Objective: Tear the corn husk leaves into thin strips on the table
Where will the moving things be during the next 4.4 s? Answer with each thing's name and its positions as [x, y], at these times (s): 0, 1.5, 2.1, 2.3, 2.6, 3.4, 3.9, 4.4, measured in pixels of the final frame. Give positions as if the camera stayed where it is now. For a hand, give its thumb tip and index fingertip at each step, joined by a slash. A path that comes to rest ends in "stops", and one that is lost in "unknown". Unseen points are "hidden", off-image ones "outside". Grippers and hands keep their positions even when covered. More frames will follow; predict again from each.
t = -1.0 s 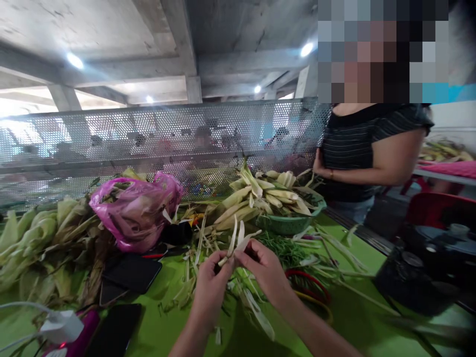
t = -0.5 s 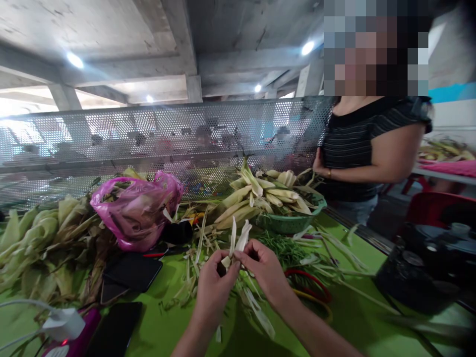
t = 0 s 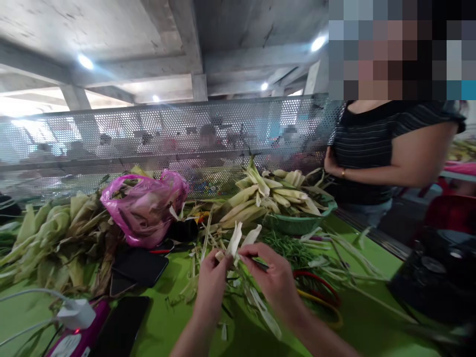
pale corn husk piece with split leaves: [237, 248] [228, 247] [232, 252] [232, 252] [233, 253] [235, 253] [236, 256] [234, 257]
left hand: [234, 253]/[228, 263] [232, 249]/[234, 250] [239, 254]/[238, 262] [240, 255]/[241, 260] [240, 256]/[241, 261] [240, 261]/[236, 267] [246, 267]/[237, 271] [251, 274]/[246, 275]
right hand: [243, 255]/[239, 252] [241, 253]/[240, 256] [252, 242]/[246, 244] [242, 255]/[241, 257] [246, 256]/[249, 264] [250, 257]/[249, 263] [245, 256]/[244, 262] [246, 261]/[238, 256]

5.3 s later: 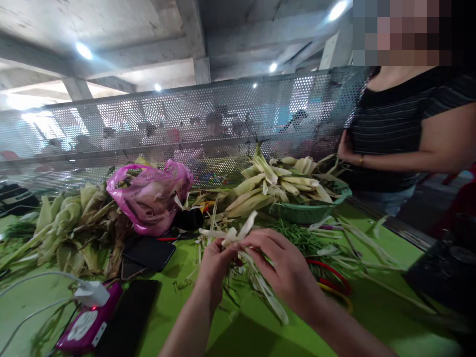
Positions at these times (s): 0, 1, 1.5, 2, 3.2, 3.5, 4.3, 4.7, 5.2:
pale corn husk piece with split leaves: [234, 237] [214, 231] [231, 235] [238, 237] [252, 250] [243, 248] [237, 235] [239, 239] [244, 240]
left hand: [243, 243]/[240, 245] [221, 229]/[220, 233] [234, 235]/[233, 238] [236, 235]/[238, 245] [271, 270]/[269, 280] [244, 241]/[249, 256] [237, 236]/[242, 242] [238, 236]/[240, 247] [243, 240]/[246, 254]
right hand: [249, 250]/[240, 246] [243, 273]/[237, 273] [240, 246]/[240, 249] [248, 236]/[244, 239] [251, 240]/[253, 242] [252, 238]/[253, 244] [247, 245]/[253, 250] [248, 248]/[255, 258] [251, 238]/[249, 244]

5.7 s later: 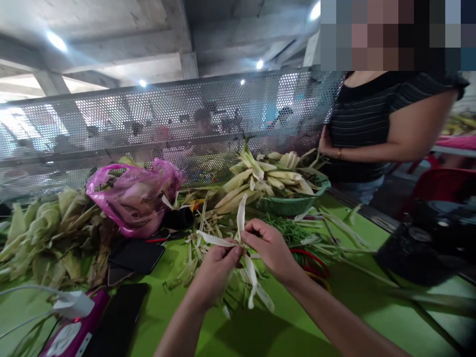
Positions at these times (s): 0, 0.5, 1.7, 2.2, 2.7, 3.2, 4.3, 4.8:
pale corn husk piece with split leaves: [239, 240] [227, 233] [230, 240] [237, 237] [230, 236] [231, 238] [235, 238] [233, 241]
left hand: [244, 246]/[243, 258] [229, 236]/[232, 241] [238, 242]/[243, 247] [235, 240]/[243, 251] [230, 236]/[236, 239] [233, 245]/[233, 236] [234, 248]/[233, 239] [233, 240]/[232, 245]
right hand: [242, 232]/[247, 240] [236, 240]/[239, 243] [239, 232]/[237, 224] [238, 230]/[241, 235] [234, 235]/[238, 237] [236, 243]/[234, 230] [233, 239]/[225, 234] [234, 252]/[231, 246]

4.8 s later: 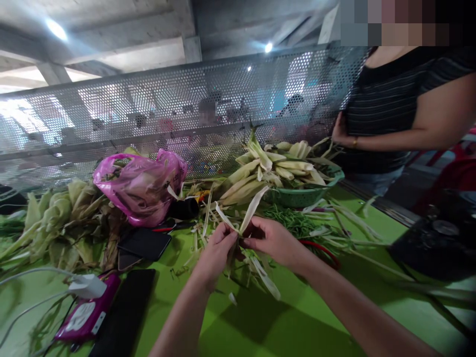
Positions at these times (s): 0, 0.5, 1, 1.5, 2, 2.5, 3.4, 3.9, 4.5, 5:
pale corn husk piece with split leaves: [240, 231] [239, 230] [239, 230] [244, 229] [242, 229] [242, 234] [224, 228] [232, 226] [228, 223] [240, 224]
left hand: [240, 230]/[239, 235] [241, 233]/[237, 240] [238, 231]/[234, 241] [250, 234]/[246, 243] [250, 241]/[247, 246] [255, 246]/[254, 256] [228, 222]/[229, 227] [233, 223]/[235, 225] [227, 220]/[232, 223] [239, 228]/[239, 226]
right hand: [241, 242]/[238, 236] [243, 237]/[240, 238] [243, 236]/[249, 241] [244, 226]/[241, 224] [244, 228]/[244, 230] [242, 233]/[244, 239] [244, 229]/[244, 233] [237, 240]/[240, 243] [236, 230]/[236, 235] [243, 225]/[242, 225]

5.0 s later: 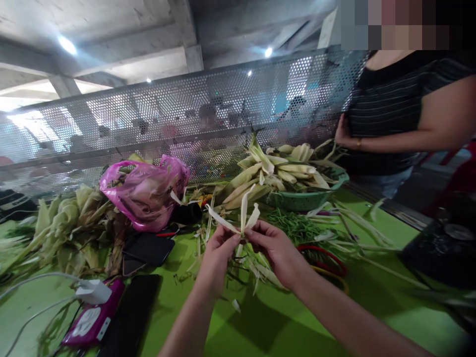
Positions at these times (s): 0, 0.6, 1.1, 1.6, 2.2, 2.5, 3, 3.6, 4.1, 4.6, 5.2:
left hand: [241, 234]/[241, 231] [249, 236]/[246, 239] [241, 231]/[241, 227] [243, 232]/[242, 234] [249, 236]/[249, 241] [243, 234]/[246, 236] [238, 231]/[239, 235] [246, 235]/[243, 239] [246, 235]/[246, 241] [257, 246]/[253, 252] [234, 230]/[233, 239]
right hand: [245, 230]/[244, 230] [247, 226]/[248, 225] [248, 224]/[248, 227] [244, 232]/[249, 232] [244, 232]/[247, 232] [245, 228]/[245, 230] [241, 234]/[243, 229] [246, 230]/[245, 232] [250, 224]/[256, 233] [244, 236]/[247, 241] [239, 235]/[245, 241]

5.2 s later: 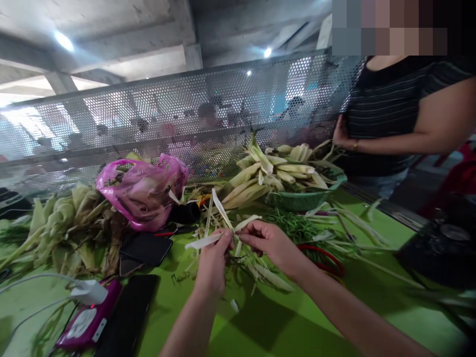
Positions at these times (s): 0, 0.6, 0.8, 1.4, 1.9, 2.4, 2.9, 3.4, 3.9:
pale corn husk piece with split leaves: [231, 229] [242, 231] [238, 230] [243, 231] [239, 230] [248, 229] [238, 238] stops
left hand: [233, 230]/[232, 239] [244, 237]/[243, 240] [242, 235]/[243, 238] [249, 254]/[251, 255] [240, 233]/[243, 236] [234, 234]/[244, 238] [208, 278]/[205, 258] outside/[97, 345] [144, 319]/[129, 296]
right hand: [238, 235]/[244, 241] [246, 226]/[246, 229] [249, 224]/[255, 239] [239, 249]/[236, 253] [249, 229]/[246, 228] [211, 259]/[205, 254] [217, 277]/[207, 269] [248, 285]/[240, 275] [248, 297]/[236, 288]

